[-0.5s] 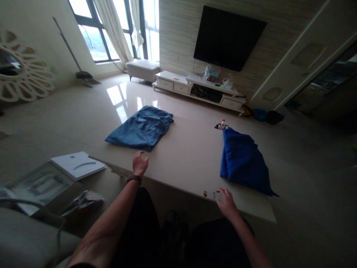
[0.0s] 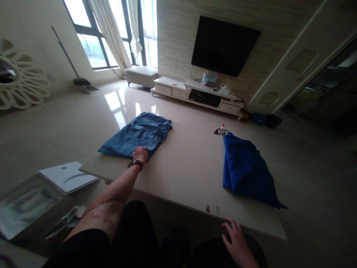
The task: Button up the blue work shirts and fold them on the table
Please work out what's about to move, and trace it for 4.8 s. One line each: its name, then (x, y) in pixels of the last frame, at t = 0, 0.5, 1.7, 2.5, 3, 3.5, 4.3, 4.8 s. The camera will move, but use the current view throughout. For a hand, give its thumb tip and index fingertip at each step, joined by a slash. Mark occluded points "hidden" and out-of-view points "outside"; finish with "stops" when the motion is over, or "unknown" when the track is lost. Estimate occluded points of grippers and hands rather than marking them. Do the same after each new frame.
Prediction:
blue work shirt: (139, 136) (132, 112) hidden outside outside outside (239, 121) (200, 186)
left hand: (147, 150)/(148, 151) (63, 19)/(93, 45) outside unknown
right hand: (225, 235)/(221, 228) (216, 234)/(212, 225) unknown

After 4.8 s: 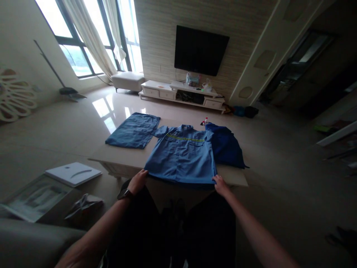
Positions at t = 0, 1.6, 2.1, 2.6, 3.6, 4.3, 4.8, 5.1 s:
blue work shirt: (182, 154) (180, 169) (178, 174) (179, 171) (179, 156) (180, 156) (177, 155) (176, 155)
left hand: (146, 178)/(150, 176) (136, 198)/(145, 190) unknown
right hand: (218, 185)/(211, 181) (231, 210)/(221, 199) (220, 203)/(219, 200) (218, 200)/(217, 197) (203, 151)/(202, 147) (217, 145)/(217, 146) (197, 159)/(196, 151) (204, 161)/(203, 155)

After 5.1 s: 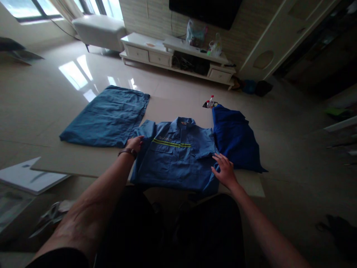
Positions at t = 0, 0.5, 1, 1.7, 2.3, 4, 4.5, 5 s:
blue work shirt: (174, 156) (183, 158) (186, 162) (190, 187) outside hidden (191, 184) (239, 146)
right hand: (213, 167)/(212, 157) (213, 182)/(212, 172) (209, 185)/(219, 177) (233, 182)/(232, 182) (231, 203)/(230, 196) unknown

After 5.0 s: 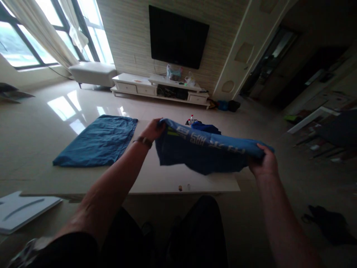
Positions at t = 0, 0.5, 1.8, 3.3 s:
blue work shirt: (206, 149) (210, 142) (207, 143) (207, 143)
blue work shirt: (99, 141) (99, 141) (132, 175) (160, 184)
right hand: (256, 146)/(257, 144) (210, 156)/(210, 156) (158, 177)/(162, 176) (222, 155)/(224, 150)

